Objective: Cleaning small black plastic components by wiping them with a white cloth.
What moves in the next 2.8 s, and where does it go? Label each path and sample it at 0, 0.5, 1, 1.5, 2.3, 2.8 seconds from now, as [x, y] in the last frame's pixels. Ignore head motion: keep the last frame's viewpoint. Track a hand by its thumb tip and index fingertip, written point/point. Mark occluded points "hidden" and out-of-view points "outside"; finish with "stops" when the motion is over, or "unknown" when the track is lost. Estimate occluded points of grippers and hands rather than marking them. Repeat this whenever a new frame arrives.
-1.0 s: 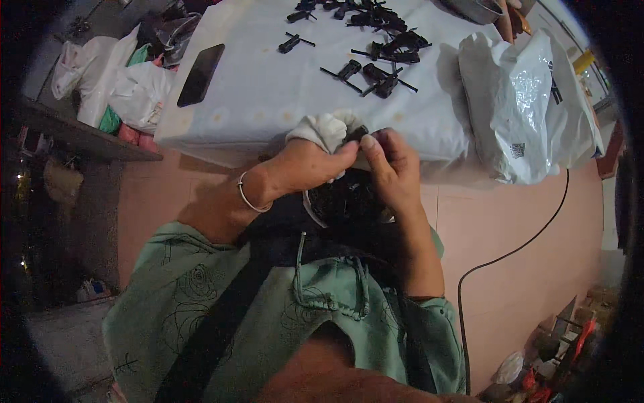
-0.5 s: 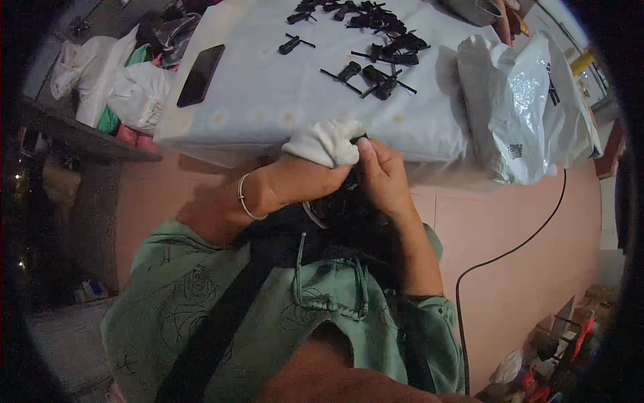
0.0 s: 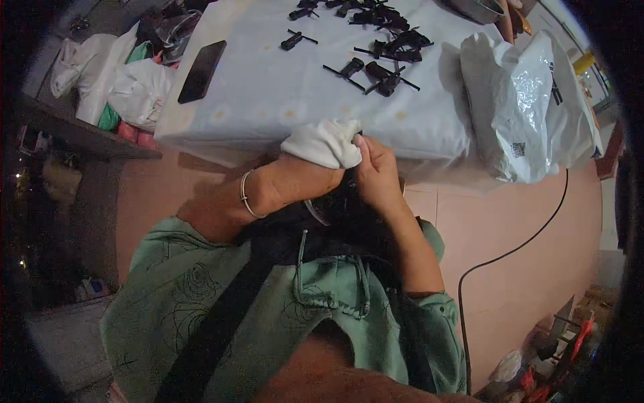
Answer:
white cloth: [324, 143] [309, 134] [314, 146] [314, 145] [306, 138] [310, 150]
small black plastic component: [358, 136] [347, 133] [350, 138] [350, 138] [343, 138] [344, 141]
right hand: [353, 137]/[346, 150] [356, 144]/[345, 155] [349, 144]/[337, 159] [352, 145]/[340, 161] [350, 147]/[342, 162] [346, 144]/[335, 159]

